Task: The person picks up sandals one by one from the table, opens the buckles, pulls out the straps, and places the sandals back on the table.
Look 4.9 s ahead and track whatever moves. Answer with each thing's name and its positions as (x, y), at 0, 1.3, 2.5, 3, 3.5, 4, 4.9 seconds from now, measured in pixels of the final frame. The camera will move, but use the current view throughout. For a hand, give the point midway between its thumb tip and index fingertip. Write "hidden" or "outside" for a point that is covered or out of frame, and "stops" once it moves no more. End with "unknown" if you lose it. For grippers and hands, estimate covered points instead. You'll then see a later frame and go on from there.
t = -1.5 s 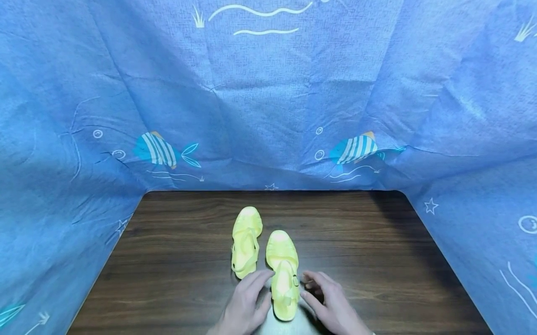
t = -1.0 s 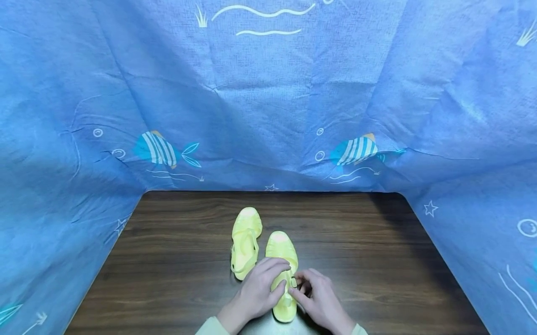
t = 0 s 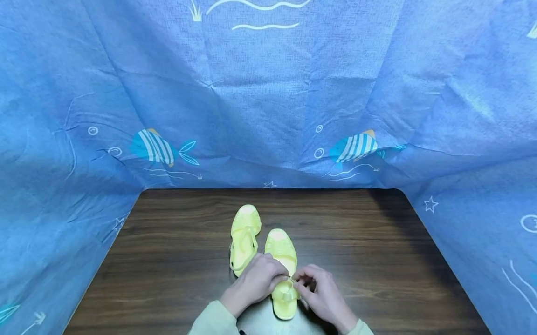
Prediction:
right hand: (293, 286) (298, 295) (296, 297) (298, 296) stops

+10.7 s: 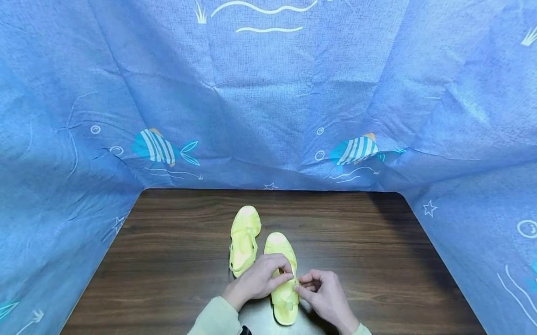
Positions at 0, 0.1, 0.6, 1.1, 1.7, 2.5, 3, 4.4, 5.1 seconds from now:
yellow sandal: (283, 277) (283, 277) (283, 277) (283, 277) (283, 278) (282, 278) (283, 277) (283, 260) (282, 242)
left hand: (292, 281) (291, 279) (287, 271) (284, 261) (291, 273) (292, 276) (274, 297) (279, 283) (278, 262)
right hand: (296, 290) (296, 290) (296, 290) (297, 290) (296, 287) (294, 286) (298, 290) (290, 283) (291, 262)

